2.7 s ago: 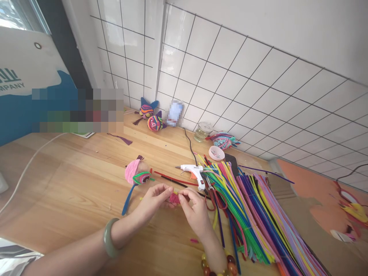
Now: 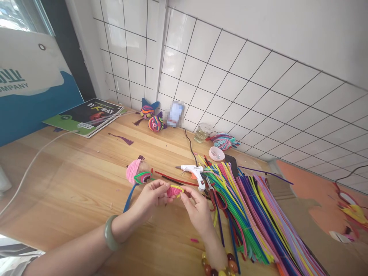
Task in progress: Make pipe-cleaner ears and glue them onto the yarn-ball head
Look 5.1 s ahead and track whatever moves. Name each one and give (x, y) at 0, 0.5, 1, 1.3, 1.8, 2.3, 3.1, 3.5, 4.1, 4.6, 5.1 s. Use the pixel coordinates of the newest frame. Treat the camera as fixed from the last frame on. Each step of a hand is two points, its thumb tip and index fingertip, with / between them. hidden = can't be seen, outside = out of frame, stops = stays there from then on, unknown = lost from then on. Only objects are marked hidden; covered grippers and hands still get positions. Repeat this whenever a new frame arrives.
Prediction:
pink pipe-cleaner ear with yellow trim: (174, 192) (174, 192) (174, 192) (177, 192) (177, 207) (176, 203) (175, 200) (177, 206) stops
left hand: (171, 184)/(168, 188) (170, 184)/(168, 187) (171, 185)/(168, 190) (169, 180)/(172, 188) (178, 196)/(178, 202) (177, 197)/(177, 201) (176, 193)/(177, 198) (181, 202)/(180, 204) (173, 185)/(167, 194) (178, 196)/(173, 200) (173, 186)/(172, 202)
right hand: (183, 194)/(179, 188) (183, 191)/(179, 192) (182, 189)/(179, 195) (185, 189)/(182, 194) (182, 200)/(182, 207) (180, 199)/(177, 199) (178, 195)/(176, 201) (180, 200)/(180, 208) (184, 204)/(184, 213) (185, 201)/(187, 211) (183, 204)/(183, 211)

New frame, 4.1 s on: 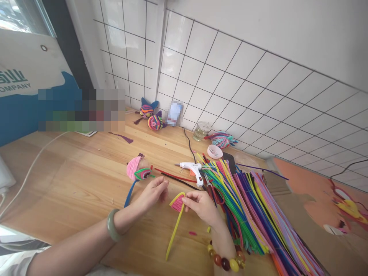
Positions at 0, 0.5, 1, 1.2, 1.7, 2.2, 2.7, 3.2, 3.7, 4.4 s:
pink pipe-cleaner ear with yellow trim: (178, 203) (180, 201) (178, 202) (176, 205) (172, 205) (169, 196) stops
left hand: (172, 180)/(166, 189) (177, 190)/(172, 195) (171, 180)/(170, 196) (178, 193)/(179, 198) (178, 194)/(177, 200) (173, 185)/(171, 190) (173, 184)/(171, 189) (174, 184)/(175, 189) (175, 186)/(175, 196) (175, 187)/(170, 186)
right hand: (182, 198)/(182, 206) (184, 195)/(185, 205) (181, 197)/(181, 205) (179, 198)/(179, 205) (176, 199)/(176, 207) (171, 198)/(171, 207) (172, 198)/(172, 205) (173, 198)/(173, 206) (176, 197)/(177, 202) (186, 187)/(186, 185)

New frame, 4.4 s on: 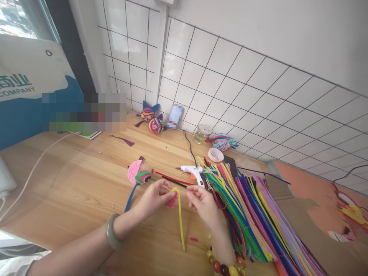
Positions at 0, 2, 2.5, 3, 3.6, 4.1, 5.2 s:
pink pipe-cleaner ear with yellow trim: (173, 200) (171, 193) stops
white hot glue gun: (194, 172) (202, 194) stops
left hand: (177, 192)/(171, 191) (174, 185)/(170, 181) (176, 187)/(172, 180) stops
right hand: (187, 191)/(187, 190) (199, 201)/(196, 203) unknown

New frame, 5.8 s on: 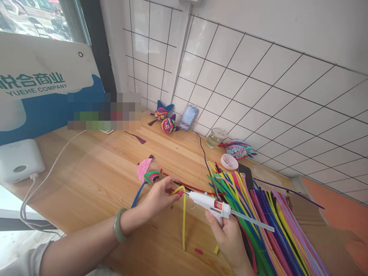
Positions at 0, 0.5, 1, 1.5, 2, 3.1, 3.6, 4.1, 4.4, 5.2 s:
white hot glue gun: (210, 205) (215, 205) (215, 191) (207, 192) stops
left hand: (183, 192)/(182, 184) (184, 193)/(181, 184) (182, 197)/(179, 187) (181, 198)/(178, 187) (181, 197)/(179, 187) (182, 198)/(180, 191) (183, 197)/(182, 190) (183, 197)/(181, 189) (182, 198)/(182, 188) (179, 190)/(183, 195)
right hand: (207, 213)/(205, 204) (212, 212)/(207, 213) (215, 194)/(213, 197) (196, 202)/(197, 200) (183, 202)/(181, 195) (187, 202)/(183, 194) (186, 203)/(183, 194) (186, 202)/(182, 194) (185, 201)/(181, 195) (189, 200)/(186, 201)

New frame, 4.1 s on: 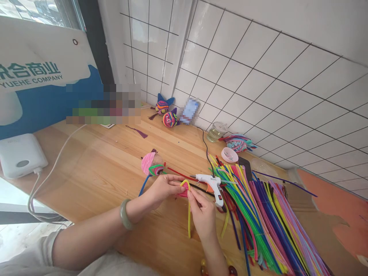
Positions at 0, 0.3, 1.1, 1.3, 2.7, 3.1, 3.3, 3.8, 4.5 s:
pink pipe-cleaner ear with yellow trim: (185, 190) (185, 190) (190, 190) (192, 189) (190, 189) (191, 194) stops
left hand: (188, 188)/(185, 181) (187, 189)/(186, 180) (184, 181)/(187, 186) (186, 187)/(187, 190) (188, 190)/(190, 192) (189, 194)/(189, 198) stops
right hand: (190, 193)/(187, 185) (190, 192)/(186, 187) (193, 191)/(190, 192) (195, 190)/(192, 191) (193, 190)/(190, 189) (198, 189)/(194, 188) stops

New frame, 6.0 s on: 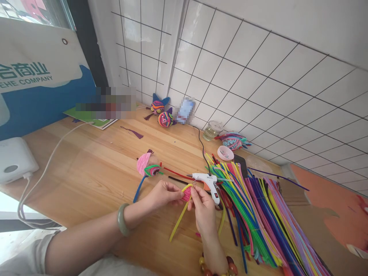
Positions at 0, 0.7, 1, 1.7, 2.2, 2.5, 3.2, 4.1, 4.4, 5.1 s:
pink pipe-cleaner ear with yellow trim: (187, 194) (187, 194) (187, 195) (187, 195) (188, 196) (188, 196) (188, 195) (186, 191) (184, 187) (183, 183)
left hand: (186, 193)/(185, 198) (185, 194)/(184, 199) (186, 195)/(184, 200) (186, 195)/(185, 200) (187, 196)/(185, 201) (187, 196)/(186, 201) (187, 194)/(186, 199) (186, 190)/(185, 195) (183, 187)/(182, 190) (180, 183)/(180, 187)

